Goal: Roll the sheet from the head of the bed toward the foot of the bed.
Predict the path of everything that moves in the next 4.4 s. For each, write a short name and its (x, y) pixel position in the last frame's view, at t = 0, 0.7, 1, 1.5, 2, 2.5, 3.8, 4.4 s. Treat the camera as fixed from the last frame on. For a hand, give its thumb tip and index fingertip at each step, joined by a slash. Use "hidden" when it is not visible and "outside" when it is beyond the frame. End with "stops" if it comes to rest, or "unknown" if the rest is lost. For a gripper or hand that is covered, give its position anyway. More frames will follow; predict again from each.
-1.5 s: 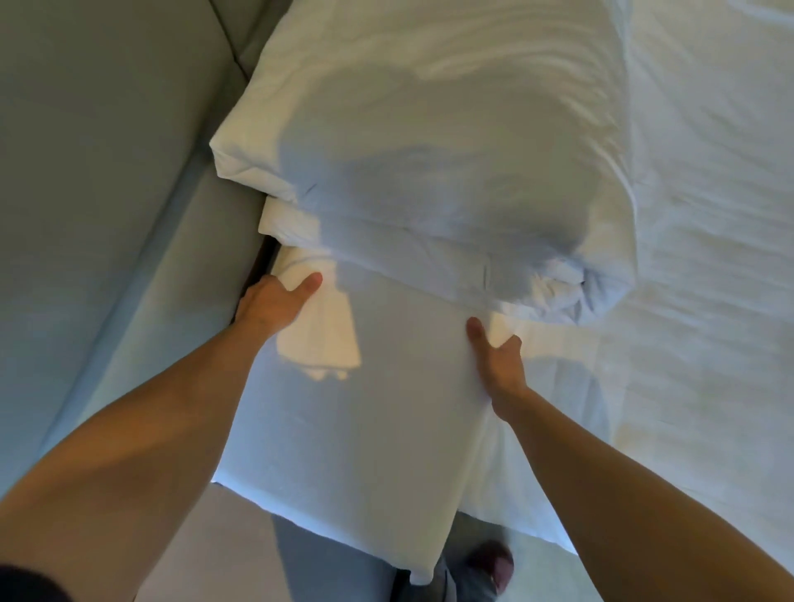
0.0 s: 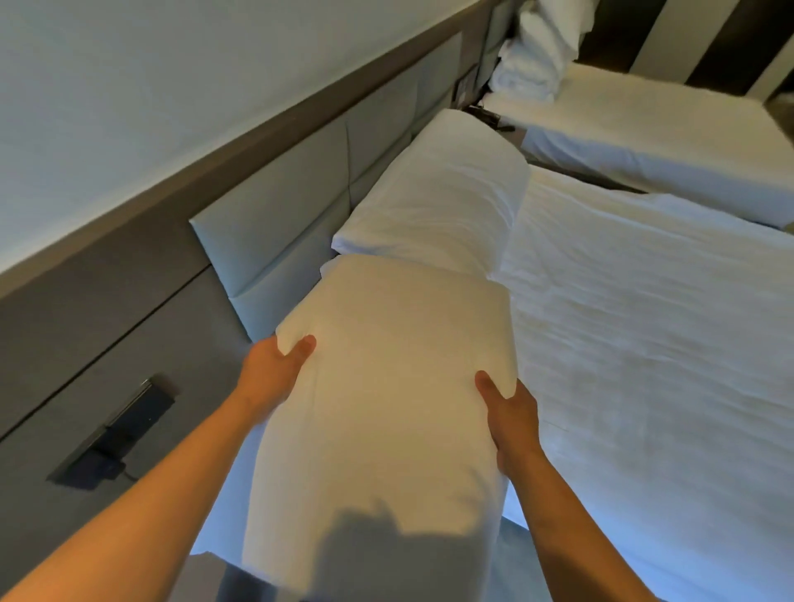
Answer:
white pillow: (385, 428) (453, 219) (447, 166) (440, 192) (433, 200) stops
folded white duvet: (440, 199) (440, 199) (440, 199) (440, 199) (419, 233) (413, 261) stops
left hand: (312, 336)/(307, 339) (404, 90)/(394, 104) (407, 84)/(393, 77) (397, 194)/(393, 183) (371, 244)/(342, 273) (378, 260)/(372, 276) (380, 181)/(373, 212) (369, 190)/(359, 214)
right hand: (483, 369)/(492, 369) (550, 134)/(552, 143) (500, 116)/(526, 112) (452, 201)/(468, 192) (453, 266)/(488, 314) (448, 284)/(452, 299) (470, 192)/(483, 204) (474, 202)/(464, 225)

